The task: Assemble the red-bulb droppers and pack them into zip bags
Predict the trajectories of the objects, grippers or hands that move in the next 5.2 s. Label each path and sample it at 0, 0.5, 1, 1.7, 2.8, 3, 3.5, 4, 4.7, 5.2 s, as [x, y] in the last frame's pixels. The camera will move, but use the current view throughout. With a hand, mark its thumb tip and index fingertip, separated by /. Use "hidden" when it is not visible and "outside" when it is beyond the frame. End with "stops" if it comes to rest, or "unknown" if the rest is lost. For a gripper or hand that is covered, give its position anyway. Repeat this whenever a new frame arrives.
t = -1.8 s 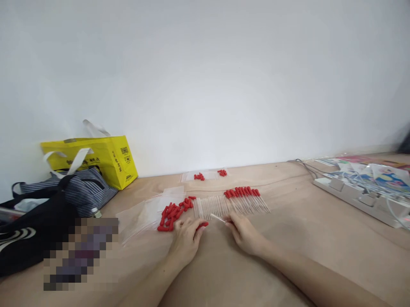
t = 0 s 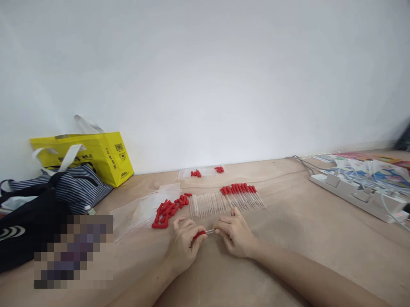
red rubber bulb: [199, 234] [200, 229] [230, 183] hidden hidden hidden hidden hidden hidden hidden
clear glass dropper tube: [213, 231] [211, 227] [236, 193] hidden hidden hidden hidden hidden hidden hidden
red rubber bulb: hidden hidden hidden hidden [195, 226] [197, 222] [196, 223] [201, 233] [202, 231] [207, 205]
clear glass dropper tube: hidden hidden hidden hidden [214, 220] [213, 221] [210, 225] [213, 229] [213, 229] [220, 211]
left hand: [204, 234]/[205, 238] [204, 228]/[205, 233] [183, 218]/[183, 208] [175, 212]/[172, 211] [197, 225]/[202, 227] [198, 223]/[202, 224] [200, 223]/[203, 224] [205, 232]/[208, 235] [207, 230]/[210, 232] [198, 221]/[195, 205]
right hand: [220, 230]/[216, 235] [216, 227]/[215, 232] [239, 195]/[237, 195] [226, 197]/[227, 200] [226, 222]/[214, 219] [223, 225]/[211, 221] [218, 230]/[208, 228] [229, 234]/[216, 232] [218, 228]/[214, 235] [225, 213]/[222, 215]

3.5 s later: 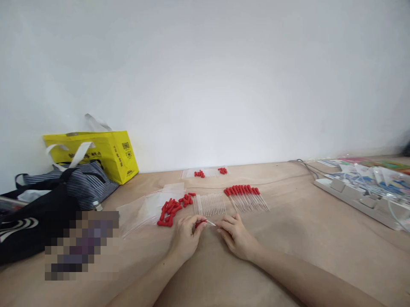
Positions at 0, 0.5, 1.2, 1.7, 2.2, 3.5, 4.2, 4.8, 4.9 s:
red rubber bulb: [200, 222] [205, 232] [206, 230] [210, 205] [227, 192] hidden hidden hidden hidden
clear glass dropper tube: [214, 224] [217, 228] [217, 229] [223, 211] [233, 201] hidden hidden hidden hidden
red rubber bulb: hidden hidden hidden hidden hidden hidden [201, 231] [204, 222] [204, 222]
clear glass dropper tube: hidden hidden hidden hidden hidden hidden [224, 219] [218, 224] [217, 224]
left hand: [204, 222]/[207, 223] [209, 231]/[211, 234] [211, 229]/[214, 231] [201, 220]/[199, 205] [190, 217]/[189, 208] [184, 202]/[188, 200] [203, 233]/[206, 230] [205, 224]/[209, 224] [206, 222]/[209, 224]
right hand: [221, 230]/[212, 227] [232, 234]/[219, 232] [222, 228]/[218, 234] [228, 213]/[225, 215] [237, 199]/[238, 202] [226, 201]/[228, 206] [234, 223]/[224, 221] [222, 229]/[222, 236] [221, 230]/[221, 237]

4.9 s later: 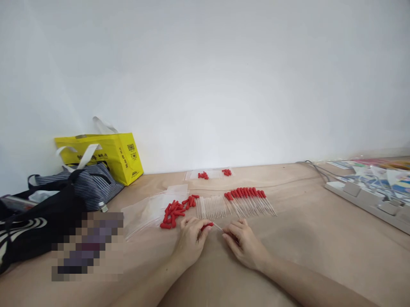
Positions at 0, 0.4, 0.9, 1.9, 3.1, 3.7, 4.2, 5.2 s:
red rubber bulb: [208, 225] [207, 231] [209, 238] [228, 197] hidden hidden hidden hidden
clear glass dropper tube: [221, 228] [220, 231] [222, 236] [235, 206] hidden hidden hidden hidden
left hand: [209, 226]/[213, 227] [213, 231]/[214, 234] [215, 238]/[215, 243] [186, 213]/[186, 207] [194, 197]/[196, 199] [194, 241]/[196, 235] [205, 232]/[206, 233] [210, 235]/[212, 238]
right hand: [225, 235]/[225, 241] [228, 232]/[223, 237] [227, 234]/[224, 241] [240, 201]/[240, 203] [230, 203]/[231, 204] [235, 232]/[237, 232] [230, 224]/[232, 229] [226, 233]/[225, 239]

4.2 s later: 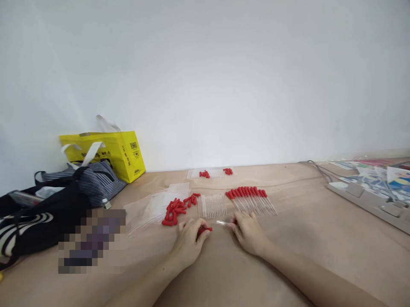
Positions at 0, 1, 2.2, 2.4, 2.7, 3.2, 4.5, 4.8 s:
red rubber bulb: [206, 229] [205, 233] [204, 230] [210, 217] [229, 195] [228, 195] hidden hidden
clear glass dropper tube: [225, 223] [219, 232] [218, 231] [224, 221] [237, 205] [235, 205] hidden hidden
clear glass dropper tube: hidden hidden hidden hidden hidden hidden [232, 215] [225, 229]
left hand: [206, 230]/[207, 231] [211, 233]/[212, 236] [211, 231]/[211, 235] [205, 223]/[205, 213] [191, 217]/[192, 207] [189, 216]/[190, 211] [204, 240]/[207, 237] [207, 234]/[211, 235]
right hand: [230, 222]/[232, 227] [227, 231]/[225, 237] [222, 232]/[220, 237] [228, 222]/[225, 226] [243, 198]/[242, 202] [237, 199]/[243, 201] [237, 220]/[233, 221] [230, 232]/[228, 235]

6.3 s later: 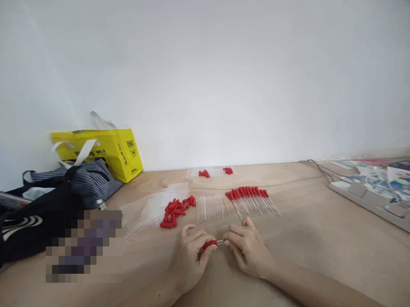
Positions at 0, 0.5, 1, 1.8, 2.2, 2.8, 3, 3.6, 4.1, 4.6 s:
red rubber bulb: [210, 244] [209, 232] [227, 195] hidden hidden hidden hidden hidden hidden hidden
red rubber bulb: hidden hidden hidden hidden [196, 206] [206, 235] [207, 228] [205, 234] [209, 246] [206, 240]
clear glass dropper tube: hidden hidden hidden hidden [231, 203] [224, 229] [226, 227] [220, 235] [223, 242] [222, 239]
left hand: [214, 245]/[216, 250] [209, 235]/[211, 228] [188, 221]/[190, 212] [192, 197]/[193, 198] [194, 204]/[195, 205] [208, 237]/[212, 236] [210, 231]/[212, 231] [211, 236]/[213, 238] [216, 246]/[216, 253] [214, 240]/[215, 243]
right hand: [229, 241]/[224, 247] [231, 236]/[224, 237] [230, 201]/[230, 204] [227, 204]/[227, 207] [233, 207]/[233, 209] [233, 232]/[229, 237] [231, 230]/[231, 237] [229, 238]/[225, 244] [230, 242]/[227, 248] [227, 239]/[224, 241]

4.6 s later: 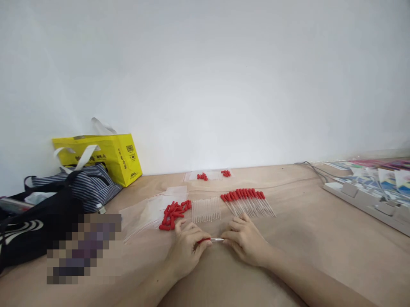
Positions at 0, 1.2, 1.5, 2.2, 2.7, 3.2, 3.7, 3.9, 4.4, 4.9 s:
red rubber bulb: hidden hidden hidden [198, 222] [205, 232] [204, 230] [203, 235] [205, 237] [209, 245] [208, 245]
clear glass dropper tube: hidden hidden hidden [222, 198] [220, 229] [219, 232] [218, 236] [219, 236] [222, 242] [221, 243]
left hand: [212, 240]/[213, 244] [176, 212]/[176, 208] [175, 203]/[174, 203] [199, 224]/[201, 223] [209, 233]/[212, 234] [207, 231]/[212, 231] [208, 234]/[211, 239] [210, 237]/[212, 242] [212, 244]/[214, 250] [214, 245]/[215, 251]
right hand: [225, 239]/[221, 242] [224, 207]/[223, 208] [221, 204]/[223, 205] [225, 203]/[225, 207] [230, 234]/[222, 239] [227, 238]/[220, 241] [231, 240]/[220, 241] [235, 239]/[223, 240] [230, 241]/[225, 246] [227, 239]/[224, 249]

